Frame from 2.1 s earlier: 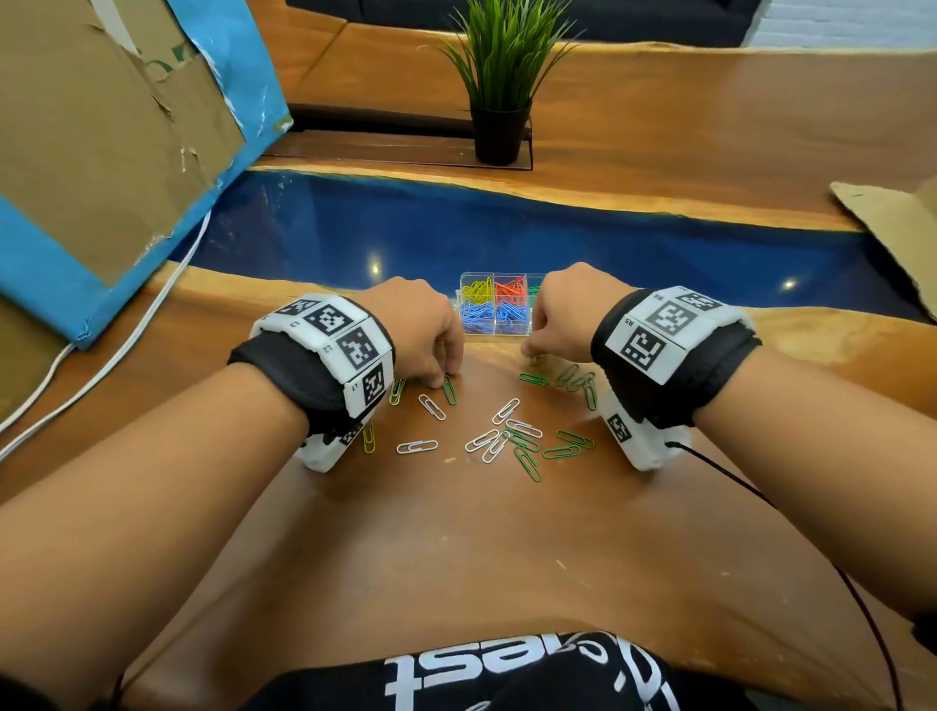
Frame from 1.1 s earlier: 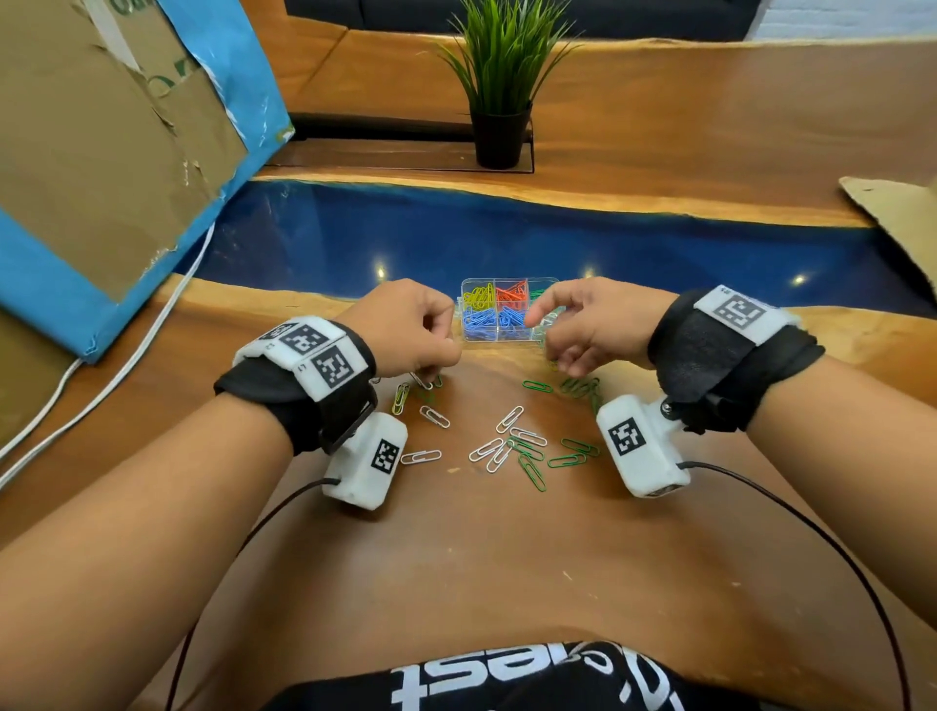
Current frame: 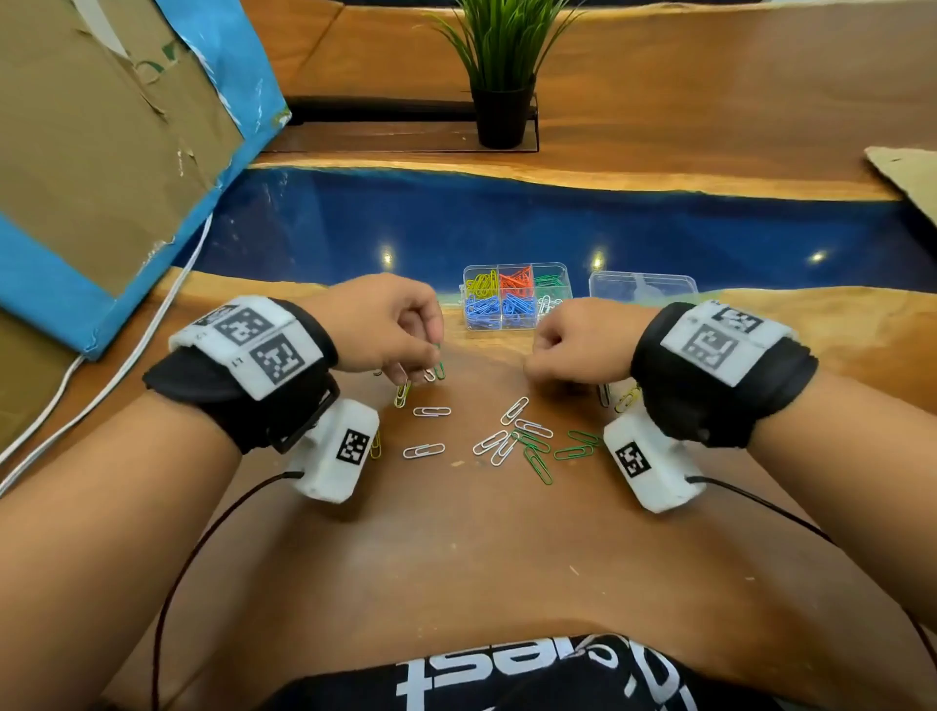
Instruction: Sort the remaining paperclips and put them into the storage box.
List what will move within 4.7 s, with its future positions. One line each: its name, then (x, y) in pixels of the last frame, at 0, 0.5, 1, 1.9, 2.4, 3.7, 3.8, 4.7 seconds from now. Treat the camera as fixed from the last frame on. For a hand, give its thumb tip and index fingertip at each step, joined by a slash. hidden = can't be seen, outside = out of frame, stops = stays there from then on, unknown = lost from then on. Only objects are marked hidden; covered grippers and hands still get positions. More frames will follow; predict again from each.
green paperclip: (438, 368) (440, 365) (418, 363) (378, 358) hidden hidden hidden hidden
green paperclip: (576, 371) (576, 371) (567, 372) (581, 304) (588, 267) hidden hidden hidden
left hand: (434, 358)/(435, 349) (444, 361)/(454, 352) (442, 354)/(431, 352) (392, 335)/(365, 341) (382, 354)/(363, 353) (555, 260)/(569, 266) (547, 262)/(573, 263) (507, 270)/(521, 262)
right hand: (529, 366)/(551, 377) (585, 327)/(585, 336) (567, 361)/(561, 359) (554, 319)/(568, 325) (571, 243)/(558, 260) (627, 234)/(617, 243) (624, 237)/(613, 246) (578, 275)/(558, 261)

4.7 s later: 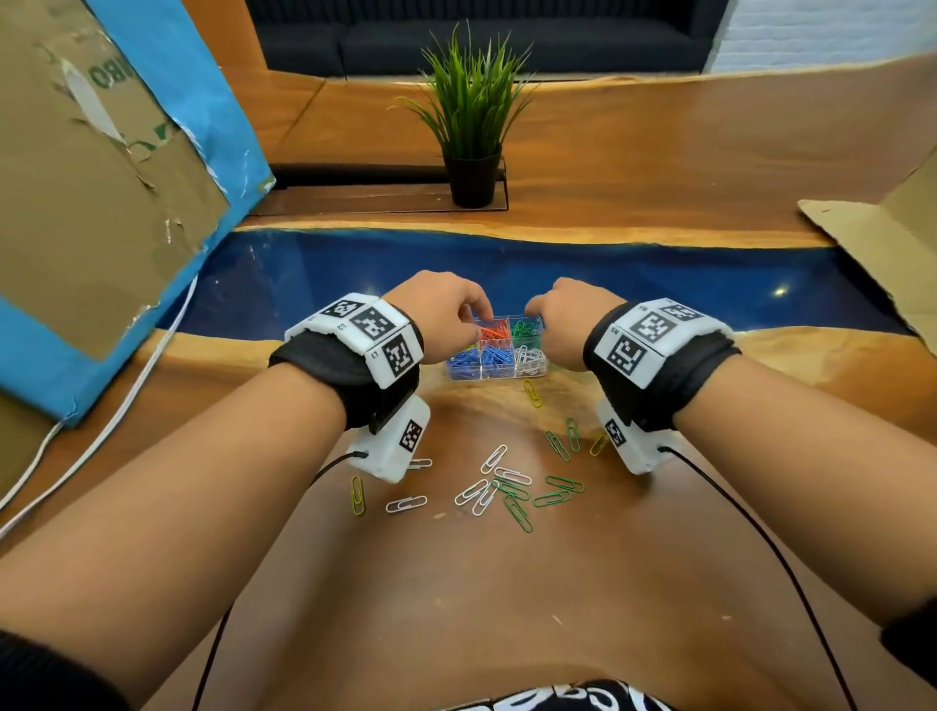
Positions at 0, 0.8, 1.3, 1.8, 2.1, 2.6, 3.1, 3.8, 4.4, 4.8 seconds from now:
green paperclip: (550, 498) (550, 498) (550, 498) (550, 498) (550, 498) (550, 498) (575, 522) (575, 515) (571, 379) (569, 306)
green paperclip: (518, 513) (518, 513) (518, 513) (518, 513) (518, 513) (518, 513) (528, 516) (479, 442) (446, 376) (433, 339)
green paperclip: (511, 490) (511, 490) (515, 492) (520, 487) (528, 474) hidden hidden hidden hidden hidden
left hand: (481, 325)/(494, 317) (487, 427)/(481, 423) (514, 475)/(515, 472) (518, 478)/(515, 481) (510, 474)/(523, 467) (521, 472)/(527, 464) (521, 506)/(522, 507) (522, 430)/(529, 421) (488, 342)/(500, 347) (455, 316)/(475, 310)
right hand: (547, 327)/(529, 313) (560, 418)/(562, 417) (557, 415)/(548, 428) (544, 425)/(559, 432) (539, 443)/(558, 439) (580, 418)/(578, 419) (562, 492)/(569, 488) (574, 515)/(557, 501) (546, 419)/(569, 430) (542, 291)/(534, 305)

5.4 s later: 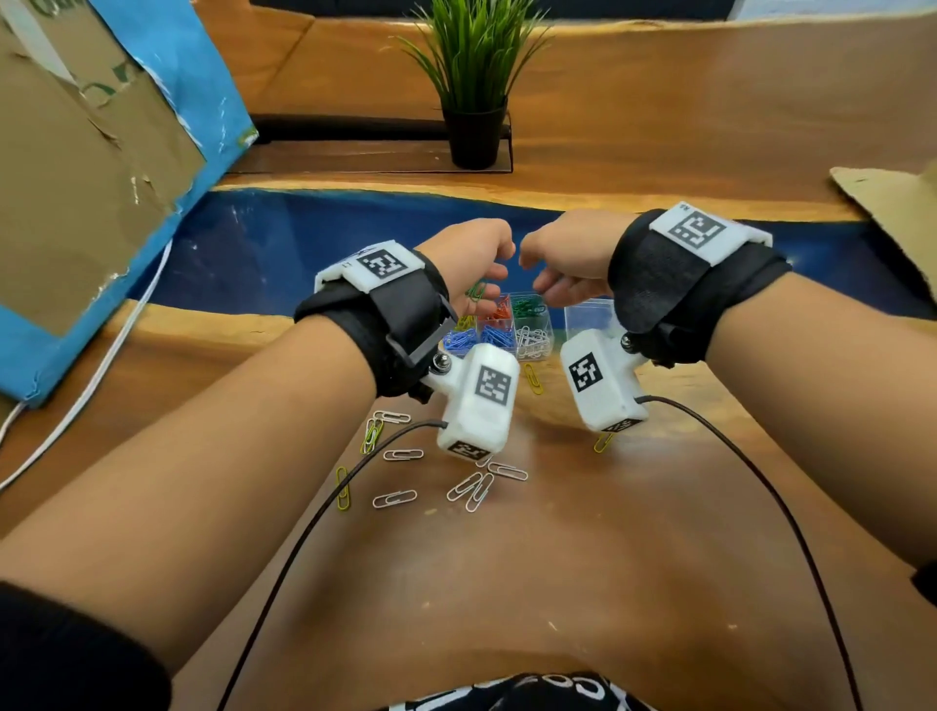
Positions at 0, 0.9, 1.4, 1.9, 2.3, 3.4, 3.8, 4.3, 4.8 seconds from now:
yellow paperclip: (343, 490) (343, 490) (343, 490) (343, 490) (343, 490) (343, 490) (339, 489) (343, 490) (357, 462)
yellow paperclip: (603, 440) (603, 440) (603, 440) hidden hidden hidden (519, 315) hidden hidden
yellow paperclip: (375, 434) (375, 434) (375, 434) (375, 434) (369, 441) (335, 454) (321, 459) hidden hidden
left hand: (507, 256)/(514, 259) (507, 230)/(527, 237) (466, 243)/(476, 248) (411, 387)/(407, 390) (401, 428)/(370, 417) (317, 428)/(346, 449) (341, 501)/(360, 477) (334, 485)/(340, 496) (334, 469)/(361, 458)
right hand: (520, 255)/(521, 259) (562, 282)/(526, 291) (556, 299)/(529, 303) (527, 351)/(522, 359) (525, 368)/(513, 373) (592, 447)/(607, 453) (486, 309)/(477, 316) (466, 269)/(467, 279) (493, 307)/(474, 317)

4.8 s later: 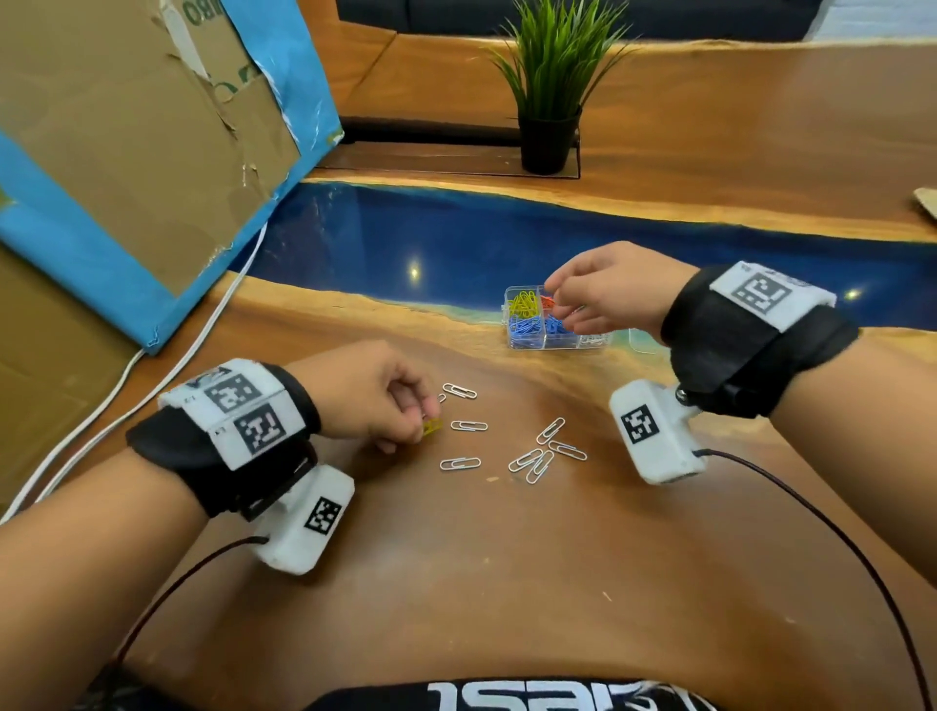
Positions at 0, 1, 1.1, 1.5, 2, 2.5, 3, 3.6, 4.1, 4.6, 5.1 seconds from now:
white paperclip: (568, 450) (568, 450) (568, 450) (568, 450) (568, 450) (568, 450) (568, 450) (568, 450) (568, 450) (569, 454) (573, 411)
left hand: (408, 430)/(432, 423) (515, 278)/(539, 304) (508, 284)/(535, 312) (501, 287)/(527, 293) (535, 298)/(531, 307) (524, 270)/(538, 284) (514, 286)/(525, 294) (472, 393)/(467, 395) (469, 402)/(484, 393) (436, 357)/(437, 371) (435, 410)/(432, 417)
right hand: (565, 295)/(547, 303) (610, 312)/(592, 318) (607, 316)/(590, 320) (603, 336)/(591, 342) (593, 342)/(582, 347) (602, 349)/(592, 351) (588, 365)/(569, 361) (541, 406)/(517, 421) (554, 397)/(536, 406) (572, 446)/(564, 443) (553, 434)/(577, 442)

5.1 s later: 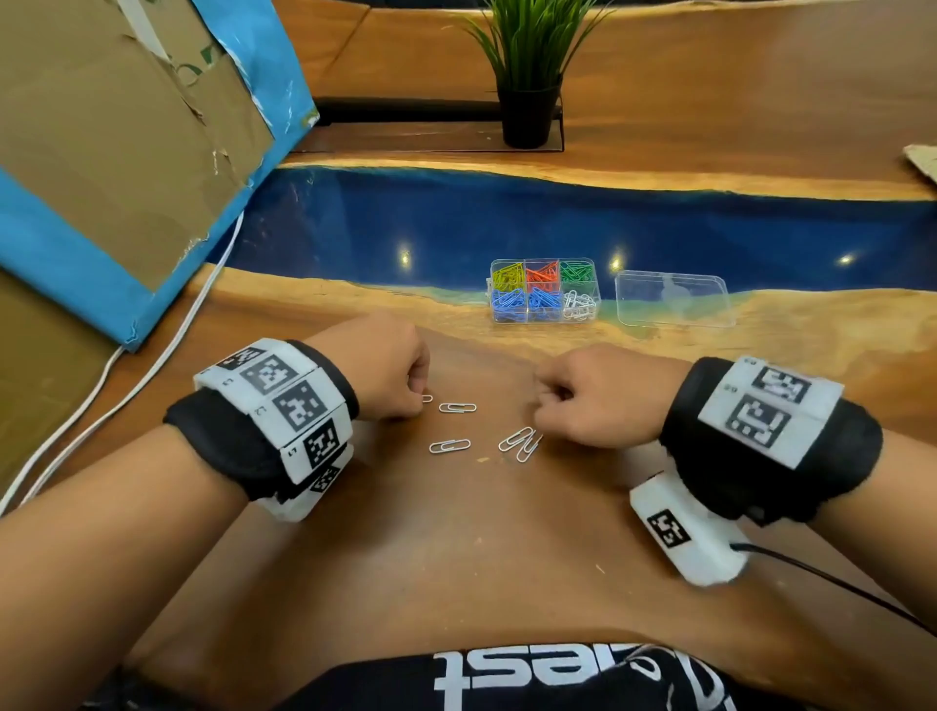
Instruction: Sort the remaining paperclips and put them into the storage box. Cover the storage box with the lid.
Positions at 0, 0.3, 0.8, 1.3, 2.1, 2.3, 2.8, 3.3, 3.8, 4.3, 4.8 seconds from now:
white paperclip: (561, 388) (561, 360) hidden hidden hidden hidden hidden hidden hidden hidden hidden
left hand: (421, 393)/(418, 401) (418, 408)/(417, 407) (434, 385)/(436, 398) (457, 438)/(457, 435) (460, 402)/(456, 391) (470, 393)/(437, 375) (469, 414)/(464, 391) (458, 416)/(450, 412) (560, 281)/(567, 286) (579, 263)/(611, 271) (593, 291)/(598, 288)
right hand: (541, 412)/(566, 419) (582, 393)/(555, 372) (492, 424)/(497, 427) (498, 389)/(525, 405) (529, 452)/(536, 462) (524, 418)/(556, 423) (598, 265)/(591, 269) (592, 233)/(596, 240) (615, 270)/(603, 271) (677, 273)/(656, 277) (647, 292)/(634, 298)

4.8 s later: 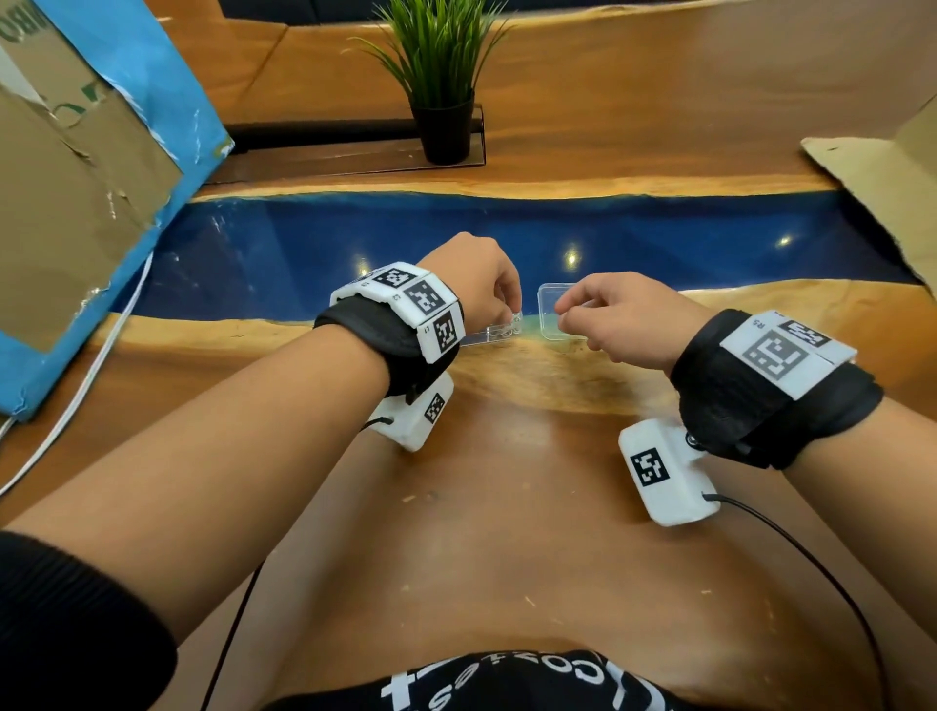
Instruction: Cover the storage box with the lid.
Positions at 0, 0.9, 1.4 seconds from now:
clear plastic lid: (586, 309) (586, 289) (452, 303)
left hand: (512, 311)/(518, 307) (431, 355)/(410, 270) (429, 350)/(419, 282)
right hand: (559, 310)/(551, 316) (577, 329)/(572, 263) (446, 333)/(433, 268)

